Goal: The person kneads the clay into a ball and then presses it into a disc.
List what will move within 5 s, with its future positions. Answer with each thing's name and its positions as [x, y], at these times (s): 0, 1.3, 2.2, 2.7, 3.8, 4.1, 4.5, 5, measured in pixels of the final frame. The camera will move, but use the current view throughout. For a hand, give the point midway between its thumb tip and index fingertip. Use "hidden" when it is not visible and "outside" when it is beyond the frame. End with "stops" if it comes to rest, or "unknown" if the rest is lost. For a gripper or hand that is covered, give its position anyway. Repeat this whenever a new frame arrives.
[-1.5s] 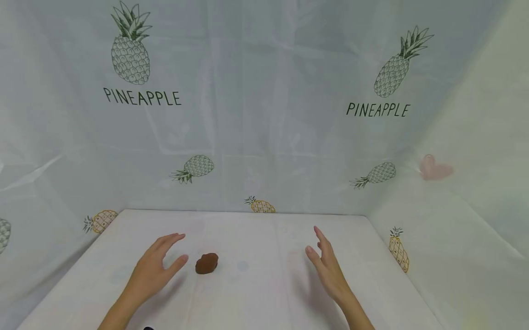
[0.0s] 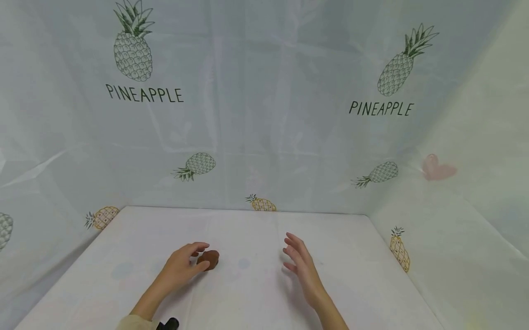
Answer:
brown lump of clay: [208, 259] [212, 256] [233, 248] [246, 248] [269, 249] [271, 249] [276, 248] [280, 248]
left hand: [207, 258] [215, 259] [236, 251] [250, 251] [272, 250] [275, 251] [280, 250] [284, 250]
right hand: [288, 243] [281, 235] [286, 228] [287, 224] [299, 217] [302, 216] [305, 214] [307, 214]

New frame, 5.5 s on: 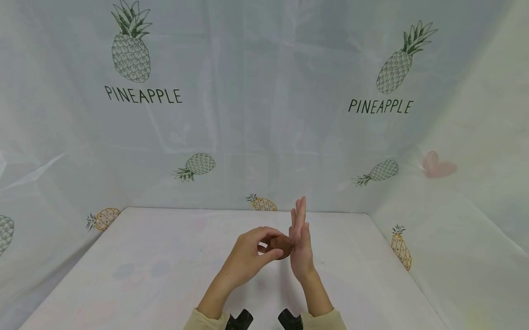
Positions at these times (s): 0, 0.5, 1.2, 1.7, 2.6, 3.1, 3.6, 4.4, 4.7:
brown lump of clay: [281, 247] [284, 249] [285, 257] [268, 263] [260, 261] [256, 261] [272, 262] [256, 262] [257, 265]
left hand: [286, 248] [289, 253] [289, 251] [257, 243] [229, 206] [220, 203] [247, 215] [224, 206] [229, 209]
right hand: [308, 211] [308, 210] [310, 211] [296, 216] [286, 220] [280, 221] [303, 215] [278, 221] [286, 222]

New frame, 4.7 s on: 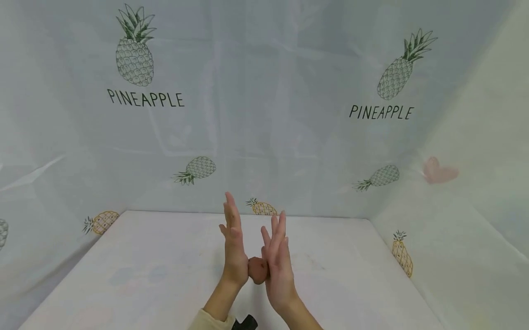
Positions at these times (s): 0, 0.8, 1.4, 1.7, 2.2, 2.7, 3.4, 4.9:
brown lump of clay: [258, 270] [273, 268] [256, 267] [265, 267] [283, 267] [267, 268] [284, 270] [274, 270]
left hand: [231, 212] [251, 223] [227, 214] [243, 219] [262, 230] [245, 222] [265, 233] [260, 229]
right hand: [288, 226] [294, 221] [277, 228] [293, 222] [316, 215] [292, 222] [309, 216] [292, 221]

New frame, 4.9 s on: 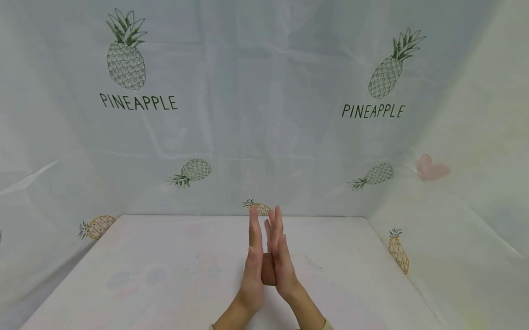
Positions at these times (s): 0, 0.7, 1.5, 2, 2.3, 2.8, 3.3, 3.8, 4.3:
brown lump of clay: [268, 270] [250, 270] [273, 271] [273, 275] [262, 274] [249, 270] [268, 271] [281, 274] [270, 274]
left hand: [253, 229] [227, 218] [255, 233] [253, 236] [232, 226] [217, 215] [252, 229] [266, 240] [252, 231]
right hand: [286, 221] [267, 230] [297, 218] [291, 219] [275, 226] [271, 231] [289, 222] [306, 214] [285, 222]

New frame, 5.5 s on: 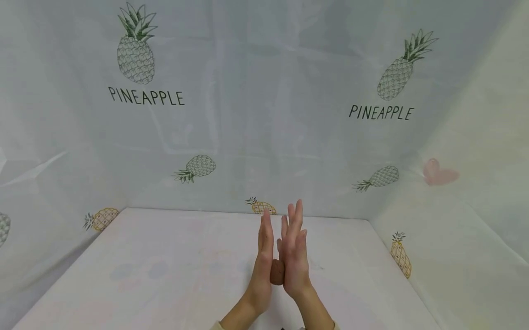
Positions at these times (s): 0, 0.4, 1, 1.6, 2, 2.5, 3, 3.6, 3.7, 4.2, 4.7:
brown lump of clay: [277, 271] [269, 273] [258, 266] [281, 270] [280, 271] [262, 268] [264, 265] [277, 268] [277, 268] [258, 266] [262, 265]
left hand: [266, 232] [250, 230] [227, 215] [263, 232] [261, 233] [240, 221] [242, 220] [260, 230] [259, 229] [232, 217] [240, 220]
right hand: [305, 216] [288, 220] [283, 224] [309, 216] [302, 216] [279, 223] [286, 222] [300, 216] [298, 217] [277, 226] [286, 223]

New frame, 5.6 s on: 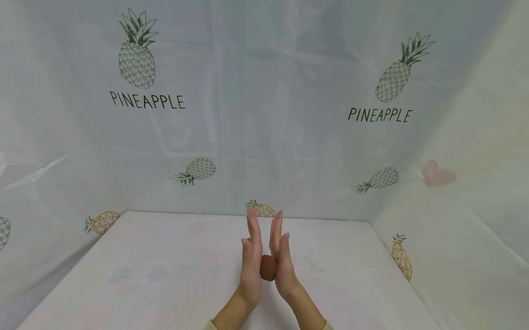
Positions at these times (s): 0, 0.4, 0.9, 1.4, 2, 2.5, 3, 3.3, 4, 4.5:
brown lump of clay: [268, 268] [254, 266] [271, 268] [280, 269] [262, 267] [272, 269] [277, 271] [270, 270] [259, 269] [270, 272]
left hand: [246, 225] [227, 216] [252, 228] [260, 232] [235, 220] [251, 228] [255, 231] [244, 226] [238, 223] [249, 228]
right hand: [286, 224] [277, 230] [298, 223] [305, 219] [285, 226] [299, 221] [300, 220] [289, 224] [280, 227] [290, 224]

